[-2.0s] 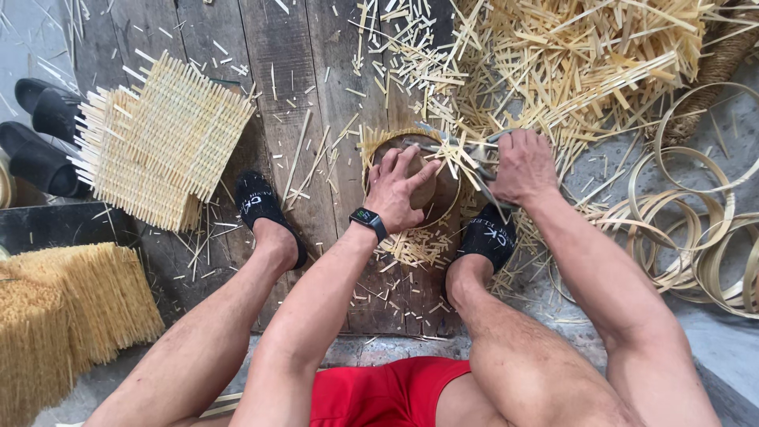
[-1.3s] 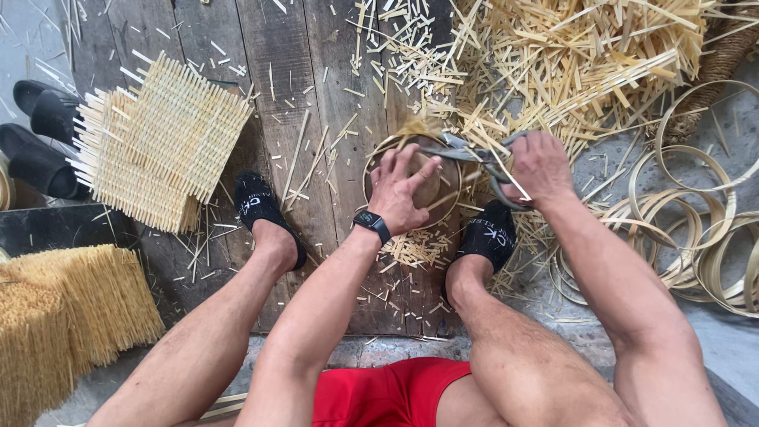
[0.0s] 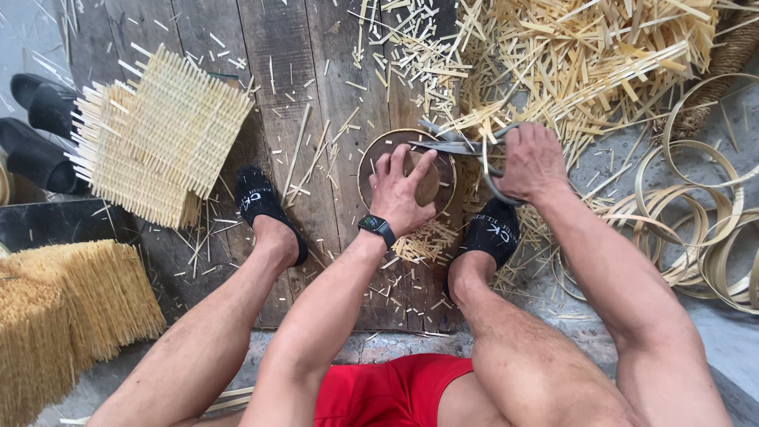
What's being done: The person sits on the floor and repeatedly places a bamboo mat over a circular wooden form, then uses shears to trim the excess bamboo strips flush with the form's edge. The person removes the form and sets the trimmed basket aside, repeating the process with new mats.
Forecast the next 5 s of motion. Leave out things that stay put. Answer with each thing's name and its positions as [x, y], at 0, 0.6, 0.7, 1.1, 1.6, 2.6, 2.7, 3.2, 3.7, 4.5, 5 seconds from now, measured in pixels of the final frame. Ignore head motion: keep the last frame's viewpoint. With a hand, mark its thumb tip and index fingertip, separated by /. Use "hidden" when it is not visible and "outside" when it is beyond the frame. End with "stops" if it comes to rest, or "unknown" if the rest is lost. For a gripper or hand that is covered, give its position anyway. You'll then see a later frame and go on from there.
large metal shears: [478, 149] [558, 124] stops
round dark wooden form: [407, 178] [423, 192] [422, 192] [421, 200] [417, 195] [413, 168] [433, 172] [496, 172] [491, 173] [409, 153] hidden
round shallow woven bamboo basket: [407, 178] [423, 192] [422, 192] [421, 200] [417, 195] [409, 166] [418, 162] [385, 176] outside hidden hidden
square woven bamboo mat: [187, 120] [187, 120] [187, 120] [187, 120] [187, 120] [187, 120] [187, 120] [187, 120] [187, 120] [166, 103] [410, 159]
left hand: [429, 213]/[436, 154] [420, 162]/[396, 139] [416, 149]/[404, 133] [425, 151]/[416, 148] [377, 184]/[372, 177] [384, 192]/[381, 174] [398, 187]/[391, 162] [342, 155]/[348, 168] [381, 137]/[384, 141] [206, 131]/[196, 118] [398, 222]/[405, 198]
right hand: [492, 167]/[515, 145] [537, 162]/[581, 141] [512, 172]/[527, 159] [456, 184]/[462, 186] [459, 190]/[461, 188] [441, 181]/[467, 153] [426, 184]/[466, 144] [532, 178]/[495, 158] [529, 175]/[496, 161] [455, 184]/[449, 189] [455, 157]/[459, 153]

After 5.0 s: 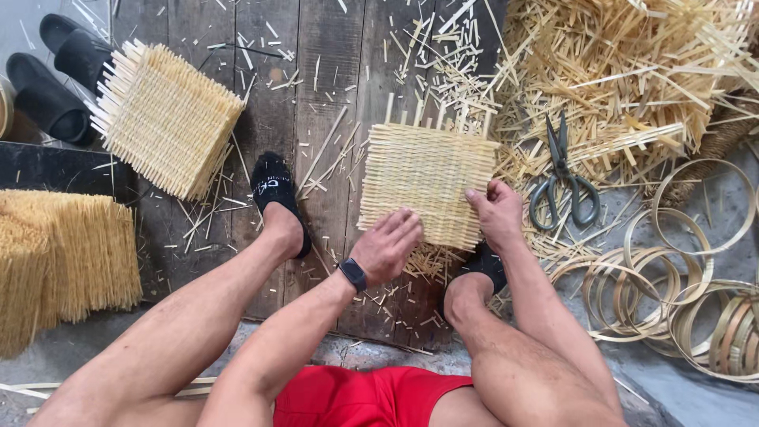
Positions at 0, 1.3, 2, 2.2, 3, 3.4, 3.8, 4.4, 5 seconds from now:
thin bamboo hoop: hidden hidden [461, 228] [453, 214] [423, 183] [422, 183] [424, 182] [428, 189] [424, 191]
left hand: [406, 240]/[417, 219] [470, 170]/[485, 153] [416, 149]/[394, 169] [395, 134]/[384, 162] [374, 168]/[375, 157] [374, 170]/[374, 163] [377, 168]/[375, 158] [408, 150]/[407, 136] [429, 147]/[432, 143]
right hand: [468, 190]/[471, 188] [570, 247]/[563, 236] [532, 158]/[569, 197] [545, 152]/[537, 187] [470, 178]/[476, 171] [469, 178]/[476, 172] [473, 179]/[477, 173] [429, 225]/[435, 174] [423, 180]/[431, 154]

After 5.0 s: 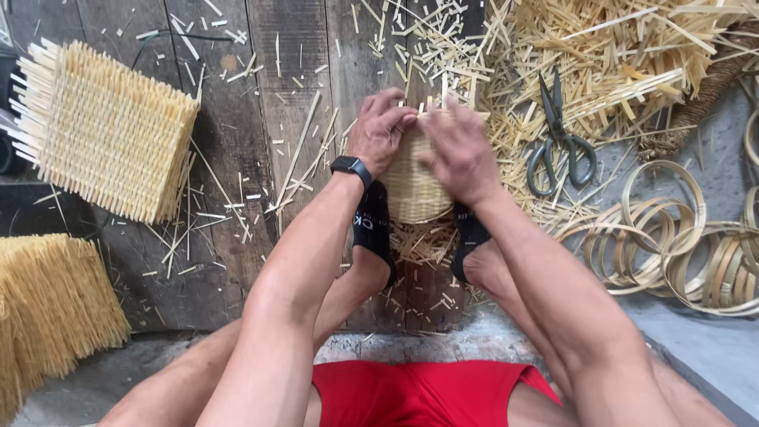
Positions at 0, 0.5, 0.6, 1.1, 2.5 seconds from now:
large metal shears: [557, 134] [557, 134] [557, 134] [543, 121] [478, 147]
round dark wooden form: hidden hidden hidden [403, 156] [422, 169]
square woven bamboo mat: [415, 168] [416, 169] [418, 171] [423, 173] [435, 176]
thin bamboo hoop: [414, 168] [410, 168] [411, 164] [403, 156] [421, 170]
left hand: [412, 118]/[415, 113] [407, 105]/[404, 110] [415, 119]/[410, 102] [381, 205]/[396, 196] [434, 197]/[425, 136]
right hand: [413, 158]/[418, 128] [440, 103]/[431, 100] [486, 90]/[476, 87] [539, 163]/[557, 145] [502, 159]/[519, 153]

